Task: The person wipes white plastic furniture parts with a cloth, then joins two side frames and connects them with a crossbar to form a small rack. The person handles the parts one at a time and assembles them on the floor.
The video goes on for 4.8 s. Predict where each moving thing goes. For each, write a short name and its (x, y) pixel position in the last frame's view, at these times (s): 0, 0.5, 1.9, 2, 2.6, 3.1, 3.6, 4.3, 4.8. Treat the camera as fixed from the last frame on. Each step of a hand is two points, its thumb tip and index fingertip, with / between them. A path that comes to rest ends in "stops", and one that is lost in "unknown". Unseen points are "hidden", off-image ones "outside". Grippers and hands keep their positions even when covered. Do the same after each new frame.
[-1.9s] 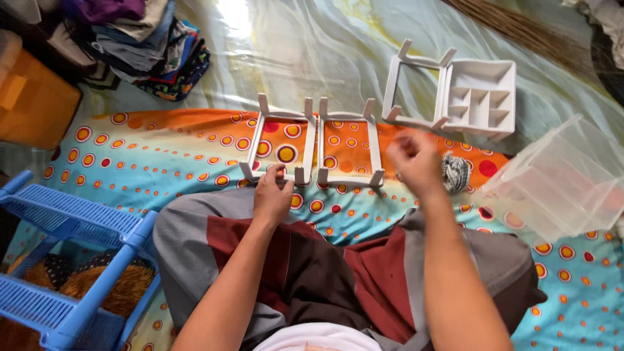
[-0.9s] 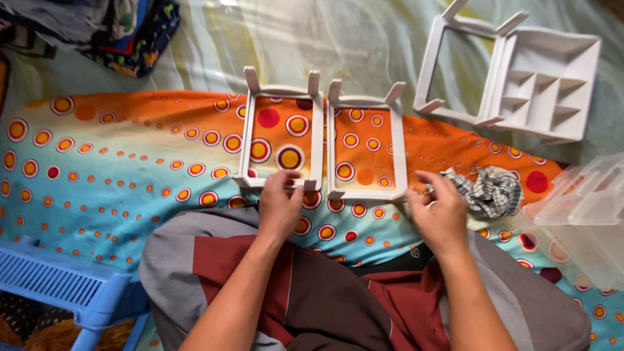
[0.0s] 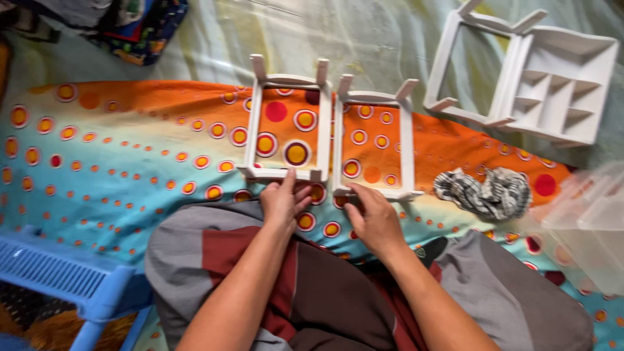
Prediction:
white plastic four-legged frame: (288, 127) (283, 109) (276, 104) (278, 106) (284, 117) (316, 128) (310, 124) (325, 126) (351, 140)
white plastic four-legged frame: (374, 143) (374, 149) (360, 112) (357, 116) (402, 129) (392, 126) (390, 126) (401, 132) (408, 144)
left hand: (290, 169)/(294, 180) (289, 168)/(297, 171) (271, 152)/(279, 129) (276, 154)/(282, 129) (296, 166)/(291, 155) (321, 190)/(287, 138) (332, 199)/(292, 140) (347, 179)/(347, 157) (359, 184)/(358, 171)
right hand: (347, 205)/(352, 183) (350, 199)/(361, 169) (372, 190)/(374, 184) (371, 194)/(371, 189) (386, 202)/(381, 194) (381, 200)/(377, 192) (374, 202)/(399, 190) (423, 185)/(422, 172) (432, 199)/(437, 185)

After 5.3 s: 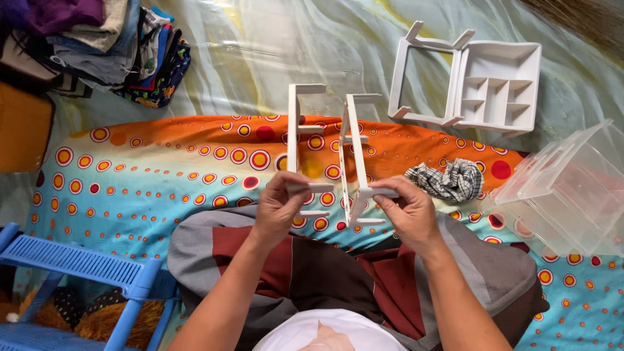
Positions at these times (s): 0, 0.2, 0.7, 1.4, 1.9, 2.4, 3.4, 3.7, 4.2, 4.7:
white plastic four-legged frame: (296, 152) (311, 156) (310, 161) (309, 164) (313, 171) (317, 181) (320, 163) (316, 151) (317, 150) (320, 188)
white plastic four-legged frame: (354, 159) (349, 155) (341, 157) (355, 163) (359, 169) (365, 177) (360, 162) (361, 149) (359, 148) (365, 188)
left hand: (307, 193)/(304, 185) (325, 204)/(325, 197) (323, 211)/(320, 189) (330, 214)/(327, 197) (324, 198)/(316, 177) (330, 181)/(324, 151) (324, 171)/(321, 153) (324, 176)/(318, 168) (327, 175)/(321, 166) (324, 155)/(322, 130)
right hand: (375, 200)/(372, 188) (369, 204)/(368, 193) (339, 224)/(332, 188) (369, 218)/(353, 191) (382, 195)/(378, 183) (387, 178)/(382, 163) (371, 172)/(371, 161) (371, 176)/(370, 164) (369, 178)/(368, 167) (384, 164)/(379, 155)

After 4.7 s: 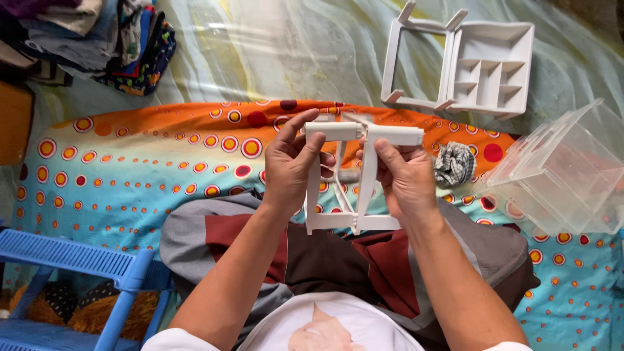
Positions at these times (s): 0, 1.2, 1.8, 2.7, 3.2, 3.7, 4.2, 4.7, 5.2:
white plastic four-legged frame: (316, 172) (313, 167) (311, 167) (313, 142) stops
white plastic four-legged frame: (362, 171) (356, 169) (354, 168) (356, 143) stops
left hand: (319, 137)/(317, 112) (317, 134)/(313, 106) (323, 145)/(305, 105) (324, 181)/(323, 161) (336, 189)/(303, 136) (335, 188)/(302, 138) (335, 188)/(302, 139) stops
right hand: (381, 146)/(376, 136) (369, 138)/(362, 134) (366, 146)/(357, 139) (368, 175)/(360, 164) (365, 184)/(363, 179) stops

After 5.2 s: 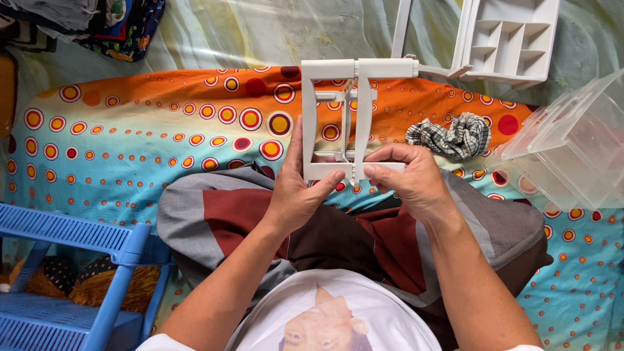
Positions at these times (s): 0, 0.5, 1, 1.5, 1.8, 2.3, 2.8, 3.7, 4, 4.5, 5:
white plastic four-legged frame: (311, 121) (311, 124) (310, 126) (310, 126) (310, 126) (311, 128) (312, 128) (316, 135) (317, 136) (320, 143) (315, 150)
white plastic four-legged frame: (360, 121) (359, 124) (360, 126) (359, 126) (359, 126) (360, 128) (359, 128) (362, 137) (364, 138) (365, 143) (358, 146)
left hand: (340, 174)/(303, 116) (342, 173)/(314, 113) (343, 176)/(310, 118) (343, 176)/(310, 120) (342, 177)/(309, 121) (344, 178)/(309, 121) (343, 179)/(308, 122) (341, 184)/(317, 129) (340, 185)/(316, 130) (336, 179)/(316, 131) (332, 138)/(330, 115)
right hand: (369, 169)/(367, 163) (366, 173)/(366, 174) (366, 174)/(365, 176) (366, 175)/(364, 178) (364, 177)/(363, 178) (363, 178)/(361, 180) (361, 179)/(361, 181) (356, 177)/(352, 161) (353, 178)/(355, 156) (370, 148)/(370, 144) (375, 144)/(374, 134)

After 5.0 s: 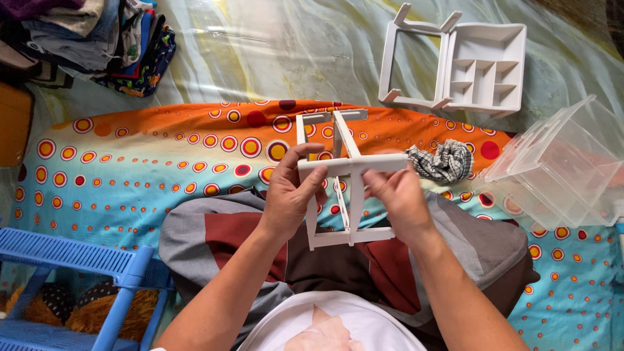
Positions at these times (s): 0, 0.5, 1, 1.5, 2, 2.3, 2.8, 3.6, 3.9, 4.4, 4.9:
white plastic four-legged frame: (311, 179) (309, 178) (312, 176) (310, 186) (310, 192) stops
white plastic four-legged frame: (350, 175) (351, 176) (352, 173) (354, 184) (352, 191) (350, 192) (349, 192) stops
left hand: (326, 168)/(324, 149) (331, 160)/(324, 151) (330, 149)/(327, 142) (297, 118)/(320, 129) (302, 131)/(320, 141) (317, 139)/(322, 145) (323, 141)/(322, 148) (326, 142)/(324, 149) (327, 142)/(325, 148) (328, 143)/(325, 150) (315, 138)/(316, 146)
right hand: (365, 174)/(364, 165) (372, 161)/(368, 155) (370, 149)/(366, 141) (373, 129)/(365, 129) (365, 141)/(359, 143) (363, 145)/(357, 147) (361, 147)/(356, 146) (361, 148)/(356, 147) (360, 148)/(355, 147) (359, 149)/(354, 149) (357, 148)/(365, 146)

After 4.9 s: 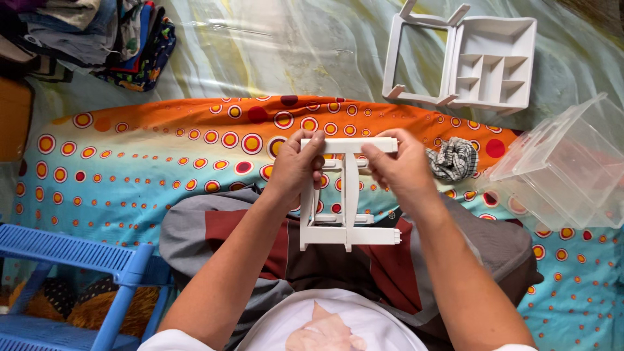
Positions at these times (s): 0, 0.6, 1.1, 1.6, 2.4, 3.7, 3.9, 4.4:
white plastic four-legged frame: (310, 190) (307, 131) (315, 151) (309, 180) (314, 204) stops
white plastic four-legged frame: (350, 190) (344, 131) (346, 151) (342, 174) (350, 205) stops
left hand: (320, 134)/(320, 143) (312, 136)/(297, 104) (326, 202)/(309, 155) (298, 154)/(278, 133) (313, 144)/(325, 139) (304, 139)/(316, 154) (305, 140)/(316, 156) (308, 142)/(317, 159)
right hand: (364, 146)/(372, 143) (370, 161)/(365, 150) (359, 185)/(350, 178) (345, 198)/(340, 187) (378, 151)/(370, 147) (375, 162)/(365, 157) (375, 164)/(363, 157) (374, 167)/(364, 159)

